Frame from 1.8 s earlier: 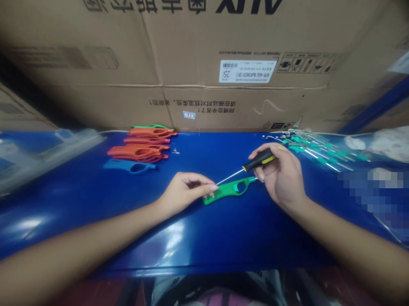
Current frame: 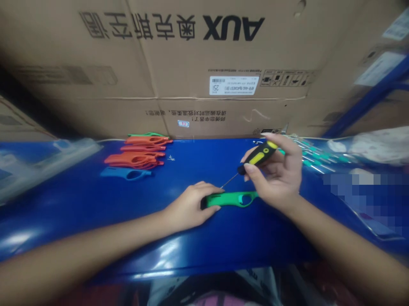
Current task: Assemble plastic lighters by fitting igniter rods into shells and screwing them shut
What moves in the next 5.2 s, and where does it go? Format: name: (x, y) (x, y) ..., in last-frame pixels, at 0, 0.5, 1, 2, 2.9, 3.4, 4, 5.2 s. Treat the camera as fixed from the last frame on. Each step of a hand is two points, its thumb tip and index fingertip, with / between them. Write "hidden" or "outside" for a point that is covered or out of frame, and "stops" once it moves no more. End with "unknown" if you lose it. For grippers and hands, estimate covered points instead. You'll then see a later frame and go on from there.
green plastic lighter: (230, 199) (235, 194) (235, 196) (237, 196) (236, 196) (236, 197) (237, 197) (241, 195)
black and yellow screwdriver: (251, 162) (248, 165) (242, 171) (244, 172) (243, 172) (240, 174) (238, 173) (247, 174)
left hand: (220, 207)/(227, 193) (233, 206)/(236, 189) (231, 206)/(235, 192) (222, 197)/(236, 194) (229, 209)/(237, 194) stops
right hand: (244, 169)/(265, 136) (237, 176)/(254, 141) (238, 179)/(249, 149) (240, 178)/(253, 150) (240, 179)/(253, 150) (237, 183)/(245, 154) (239, 176)/(234, 150) (249, 165)/(240, 152)

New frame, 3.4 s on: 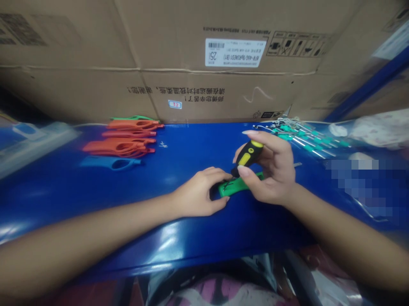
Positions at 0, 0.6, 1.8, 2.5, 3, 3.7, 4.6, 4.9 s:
black and yellow screwdriver: (243, 161) (240, 160) (252, 161) (250, 165) (247, 167) (242, 162) (241, 163) (242, 158)
right hand: (238, 172)/(252, 135) (242, 163)/(236, 132) (254, 150)/(244, 135) (253, 158)/(241, 140) (253, 160)/(235, 144) (253, 156)/(235, 133) (245, 166)/(234, 139) (249, 157)/(235, 131)

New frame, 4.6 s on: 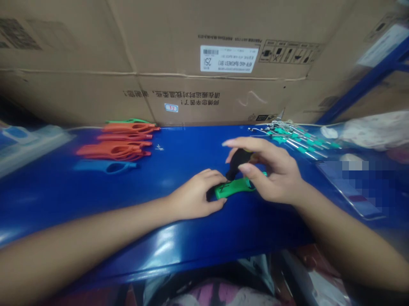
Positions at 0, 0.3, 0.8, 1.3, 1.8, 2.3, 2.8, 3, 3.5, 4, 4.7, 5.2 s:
green plastic lighter: (235, 186) (234, 186) (234, 187) (235, 187) (235, 187) (235, 187) (235, 187) (235, 186) (235, 187) (233, 188) (232, 185) (215, 136)
black and yellow screwdriver: (235, 165) (236, 161) (236, 163) (244, 168) (238, 164) (237, 168) (238, 168) (237, 165) (238, 166) (235, 171) hidden hidden
left hand: (225, 200)/(233, 188) (225, 200)/(234, 186) (225, 200)/(234, 187) (225, 200)/(232, 189) (225, 200)/(233, 189) (225, 200)/(232, 190) (225, 200)/(232, 189) (226, 199)/(232, 189) (225, 200)/(232, 189) (225, 200)/(231, 191) (220, 195)/(230, 183) (209, 152)/(204, 156)
right hand: (238, 168)/(227, 142) (242, 159)/(228, 135) (236, 168)/(225, 141) (235, 171)/(231, 151) (243, 163)/(236, 121) (243, 166)/(228, 140) (238, 171)/(231, 159) (244, 163)/(230, 138) (231, 170)/(228, 151) (242, 171)/(223, 155) (232, 158)/(238, 154) (220, 178)/(215, 177)

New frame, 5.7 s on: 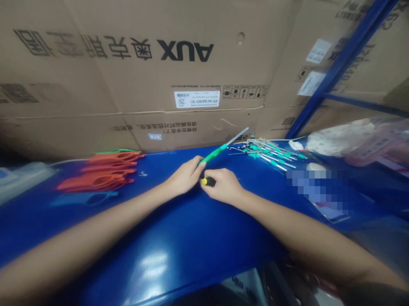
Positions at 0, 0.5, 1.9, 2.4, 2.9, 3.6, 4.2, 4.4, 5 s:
green plastic lighter: (212, 155) (186, 153) (183, 151) stops
black and yellow screwdriver: (212, 182) (208, 188) (214, 160) stops
blue lighter shell half: hidden hidden (94, 199) (165, 226) (178, 203) (178, 204) (182, 202) stops
left hand: (206, 162)/(206, 166) (183, 158)/(179, 153) (91, 203)/(102, 191) (180, 226)/(184, 217) (176, 208)/(179, 195) (176, 209)/(180, 196) (174, 203)/(180, 197) (175, 206)/(181, 197) (176, 209)/(181, 198)
right hand: (204, 183)/(209, 187) (199, 191)/(205, 193) (206, 176)/(201, 168) (186, 228)/(183, 220) (197, 209)/(202, 203) (197, 210)/(202, 201) (194, 211)/(200, 202) (197, 210)/(199, 202) (197, 213)/(203, 206)

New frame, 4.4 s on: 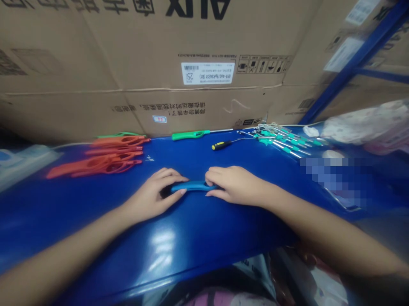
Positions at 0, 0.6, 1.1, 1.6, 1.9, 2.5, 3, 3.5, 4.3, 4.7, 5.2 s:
blue lighter shell half: (195, 187) (195, 189) (194, 188) (194, 202) (197, 198) (197, 198) (197, 198) (197, 198) (197, 198) (197, 198) (200, 192)
metal igniter rod with wires: hidden hidden hidden hidden hidden hidden (285, 132) (250, 121) (214, 170) (215, 177) (224, 187)
left hand: (185, 191)/(190, 182) (186, 194)/(191, 183) (184, 192)/(190, 183) (183, 189)/(187, 178) (184, 190)/(188, 180) (181, 199)/(195, 191) (181, 198)/(194, 193) (177, 191)/(189, 182) (185, 181)/(189, 170) (190, 189)/(195, 183) (195, 196)/(202, 191)
right hand: (208, 195)/(210, 187) (208, 198)/(214, 191) (210, 188)/(212, 185) (208, 197)/(211, 195) (210, 183)/(212, 180) (281, 149)/(280, 146) (282, 137)/(285, 135) (251, 126)/(255, 131) (222, 174)/(219, 175) (222, 179)/(221, 179) (233, 187)/(228, 188)

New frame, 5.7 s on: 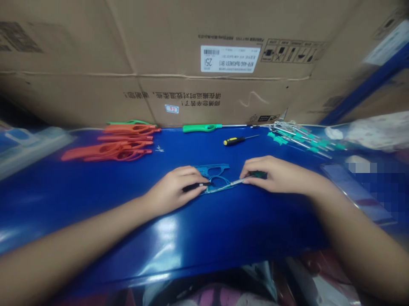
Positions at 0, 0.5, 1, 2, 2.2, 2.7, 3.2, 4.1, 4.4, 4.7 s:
blue lighter shell half: (211, 186) (211, 186) (213, 186) (211, 187) (212, 189) (214, 187) (214, 188) (216, 187) (216, 187) (219, 186)
metal igniter rod with wires: (235, 182) (234, 182) (236, 184) (226, 189) (226, 190) (231, 188) (227, 189) (223, 190) (223, 190) (229, 189)
left hand: (205, 188)/(213, 184) (205, 187)/(211, 184) (206, 187)/(212, 183) (205, 187)/(213, 182) (206, 189)/(213, 183) (209, 197)/(216, 183) (210, 196)/(211, 184) (209, 194)/(216, 191) (208, 195)/(215, 191) (204, 197)/(216, 190)
right hand: (246, 181)/(242, 184) (244, 180)/(241, 184) (239, 189)/(240, 186) (226, 190)/(234, 190) (227, 190)/(234, 189) (232, 187)/(239, 187) (232, 189)/(230, 188) (229, 191)/(222, 190) (228, 189)/(223, 188) (226, 179)/(215, 172)

